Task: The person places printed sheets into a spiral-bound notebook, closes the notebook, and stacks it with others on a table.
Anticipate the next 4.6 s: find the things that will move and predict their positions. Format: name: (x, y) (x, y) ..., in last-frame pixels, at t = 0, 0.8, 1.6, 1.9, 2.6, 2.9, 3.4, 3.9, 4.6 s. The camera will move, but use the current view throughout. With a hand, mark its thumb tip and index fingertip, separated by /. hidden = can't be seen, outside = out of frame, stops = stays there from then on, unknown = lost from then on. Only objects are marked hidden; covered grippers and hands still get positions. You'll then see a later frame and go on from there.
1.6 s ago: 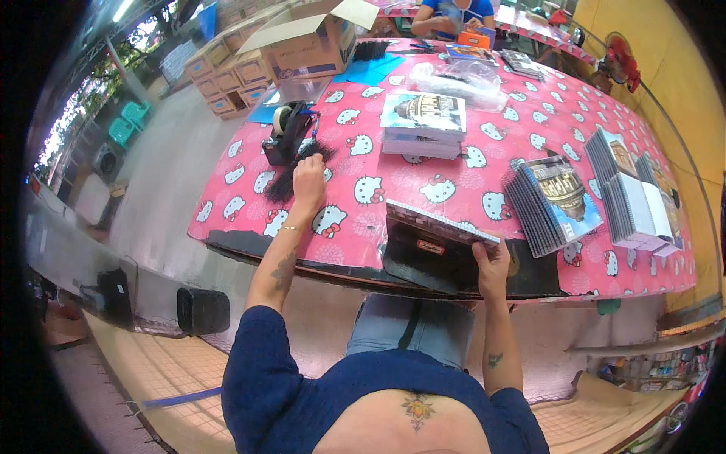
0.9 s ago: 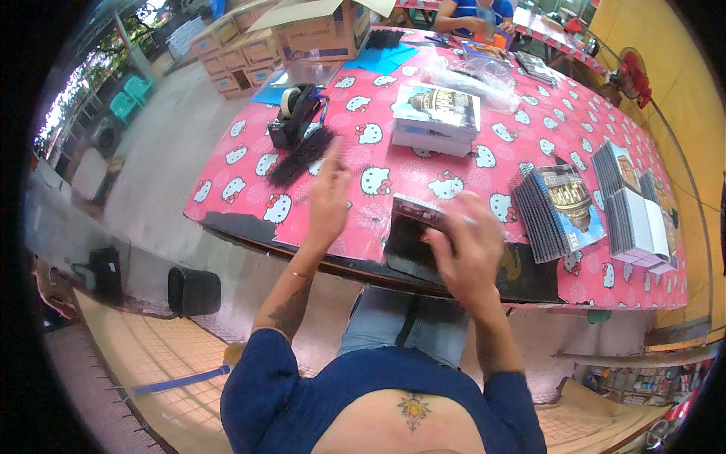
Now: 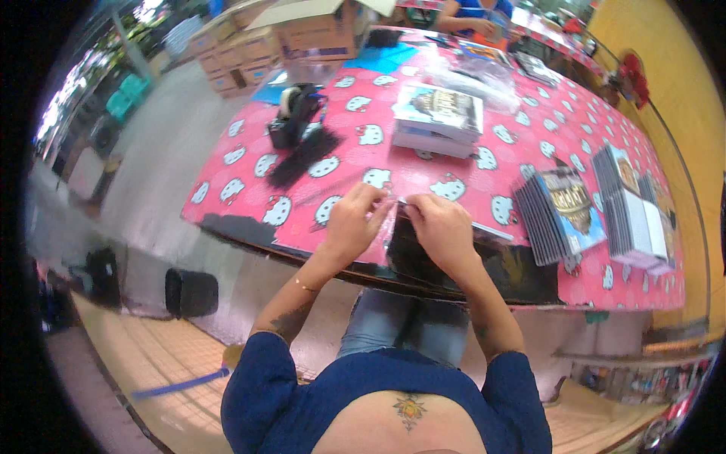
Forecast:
black spiral coil: (352, 204) (356, 193) (355, 188) (381, 186) (400, 197) (402, 197) (436, 209) (432, 213) (443, 213)
left hand: (388, 202)/(384, 195) (400, 205)/(399, 194) (414, 225)/(402, 184) (416, 213)/(414, 173) (432, 237)/(421, 185) (436, 271)/(435, 221) (461, 241)/(461, 188) (451, 235)/(451, 200) (460, 272)/(468, 222)
right hand: (407, 209)/(412, 205) (410, 209)/(413, 200) (427, 207)/(428, 203) (428, 208)/(431, 206) (451, 225)/(451, 218) (452, 223)/(454, 213) (488, 243)/(499, 223) (473, 237)/(483, 228) (477, 243)/(483, 231)

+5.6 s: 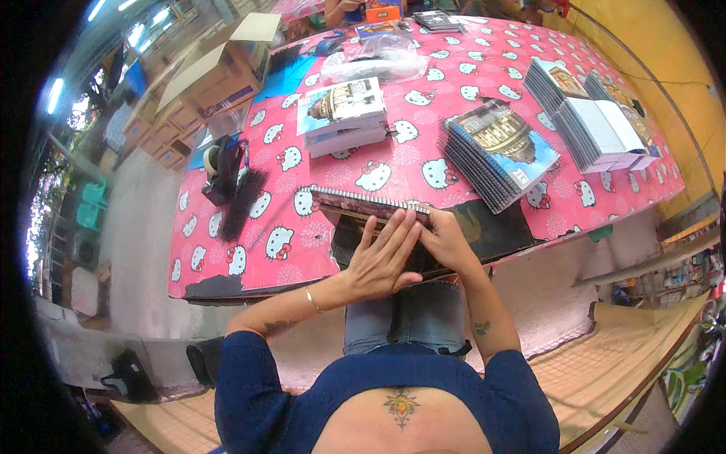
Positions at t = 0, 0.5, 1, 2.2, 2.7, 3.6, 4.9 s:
notebook with domed building cover: (372, 211) (369, 213) (397, 151) (509, 141) stops
notebook with domed building cover: (340, 106) (340, 106) (340, 106) (343, 101) (342, 100) (350, 98) (409, 182)
black spiral coil: (369, 199) (368, 202) (399, 101) (483, 153) stops
left hand: (421, 264)/(411, 215) (409, 213)/(408, 206) (357, 146)/(361, 123) (339, 123)/(345, 114) (339, 119)/(344, 115) (344, 106)/(345, 101) (398, 190)/(414, 167)
right hand: (408, 224)/(409, 216) (431, 211)/(430, 208) (476, 211)/(485, 179) (549, 194)/(553, 179) (452, 218)/(449, 203) (391, 123)/(396, 112) (441, 218)/(447, 203)

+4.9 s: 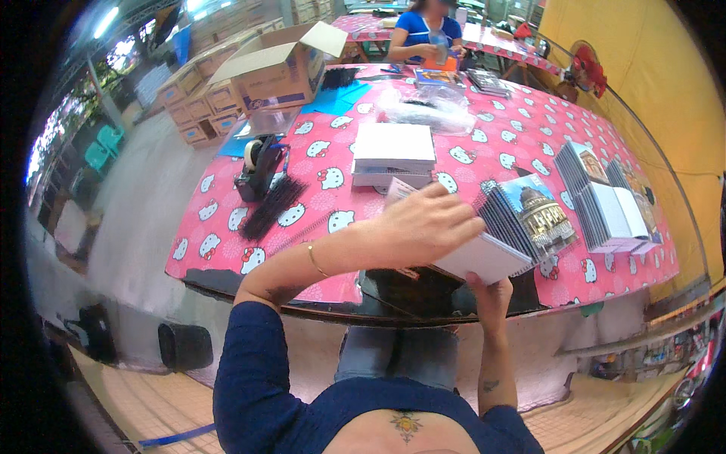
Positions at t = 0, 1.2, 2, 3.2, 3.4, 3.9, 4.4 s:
notebook with domed building cover: (459, 236) (422, 252) (426, 254) (419, 254) (416, 252) (441, 255) (441, 254)
black spiral coil: (301, 236) (301, 236) (301, 236) (301, 236) (301, 236) (298, 238) (334, 247)
left hand: (454, 242)/(475, 226) (430, 268)/(446, 242) (414, 263)/(427, 254) (434, 281)/(433, 241) (401, 258)/(381, 226) (333, 220)/(327, 213) (378, 243)/(379, 228)
right hand: (471, 273)/(477, 260) (460, 274)/(474, 255) (444, 277)/(455, 270) (433, 280)/(457, 252) (435, 275)/(461, 251) (461, 268)/(481, 244) (406, 241)/(407, 232)

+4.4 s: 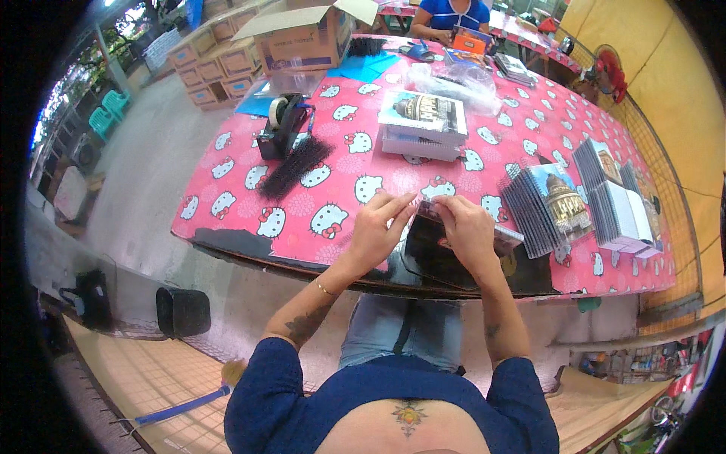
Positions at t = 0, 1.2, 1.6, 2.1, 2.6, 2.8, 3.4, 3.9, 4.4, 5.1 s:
notebook with domed building cover: (471, 225) (467, 226) (467, 226) (467, 224) (467, 225) (465, 224) (466, 224) (459, 229) (448, 233) (446, 228)
black spiral coil: (369, 209) (366, 218) (343, 200) (375, 207) (375, 207) (372, 203) (388, 191) (398, 194) (420, 207) (432, 208)
left hand: (412, 208)/(413, 193) (403, 219)/(398, 192) (371, 185)/(369, 175) (409, 209)/(413, 195) (411, 208)/(410, 196) (413, 209)/(416, 196) (431, 212)/(422, 183) (434, 250)/(424, 205) (442, 257)/(438, 210) (447, 252)/(449, 205)
right hand: (437, 209)/(438, 201) (506, 216)/(533, 187) (504, 230)/(525, 203) (433, 206)/(434, 203) (431, 209)/(432, 205) (431, 213)/(433, 205) (445, 212)/(441, 206) (462, 225)/(459, 213) (462, 227)/(459, 216) (476, 241)/(483, 227)

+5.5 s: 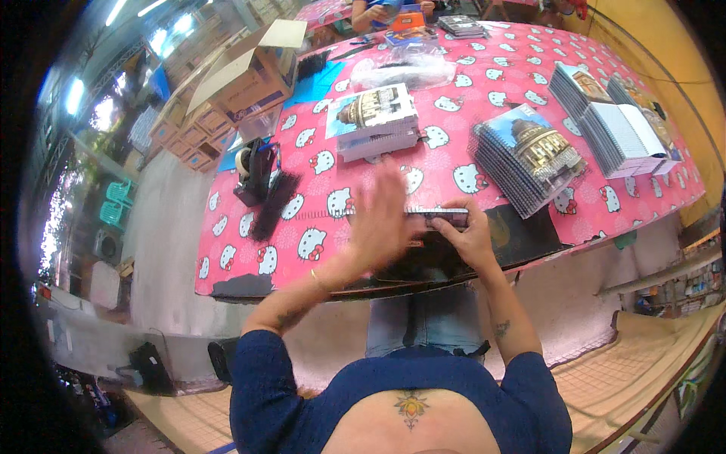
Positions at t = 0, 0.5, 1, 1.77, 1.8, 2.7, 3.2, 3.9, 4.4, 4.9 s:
notebook with domed building cover: (407, 220) (397, 221) (394, 219) (393, 219) (395, 217) (538, 148) (533, 141) stops
notebook with domed building cover: (369, 110) (369, 110) (369, 110) (369, 110) (369, 110) (369, 110) (369, 109) (442, 184) (439, 200) (420, 213)
black spiral coil: (369, 212) (377, 210) (390, 207) (390, 209) (392, 207) (557, 139) (558, 132) hidden hidden hidden
left hand: (424, 248)/(410, 199) (432, 256)/(424, 206) (440, 257)/(430, 205) (425, 229)/(431, 208) (417, 226)/(423, 207) (529, 122)/(519, 96) (360, 136)/(363, 125) (408, 156)/(427, 137) (406, 189)/(425, 170) (351, 218)/(346, 200)
right hand: (435, 222)/(444, 207) (440, 226)/(440, 217) (432, 230)/(432, 222) (441, 212)/(447, 210) (444, 211)/(449, 208) (538, 174)/(560, 151) (528, 182)/(539, 157) (466, 207)/(481, 173) (451, 225)/(456, 210) (448, 224)/(463, 199)

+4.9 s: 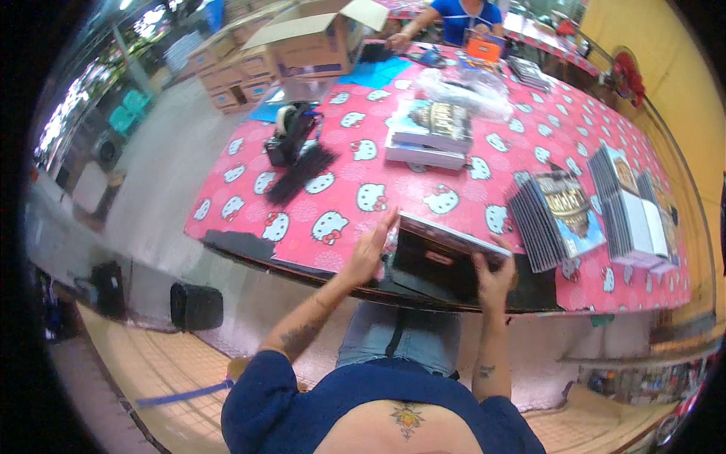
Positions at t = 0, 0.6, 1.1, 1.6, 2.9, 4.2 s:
notebook with domed building cover: (453, 236) (452, 245) (456, 242) (460, 242) (463, 244) (435, 239)
black spiral coil: hidden (327, 202) (353, 227) (356, 221) (394, 216) (421, 228)
left hand: (375, 216)/(374, 197) (357, 191)/(352, 185) (392, 229)/(395, 218) (402, 228)/(401, 211) (430, 276)/(430, 228) (444, 259)/(449, 211)
right hand: (468, 253)/(488, 234) (442, 252)/(461, 225) (413, 226)/(416, 220) (415, 231)/(419, 220) (456, 244)/(453, 229) (463, 257)/(461, 245)

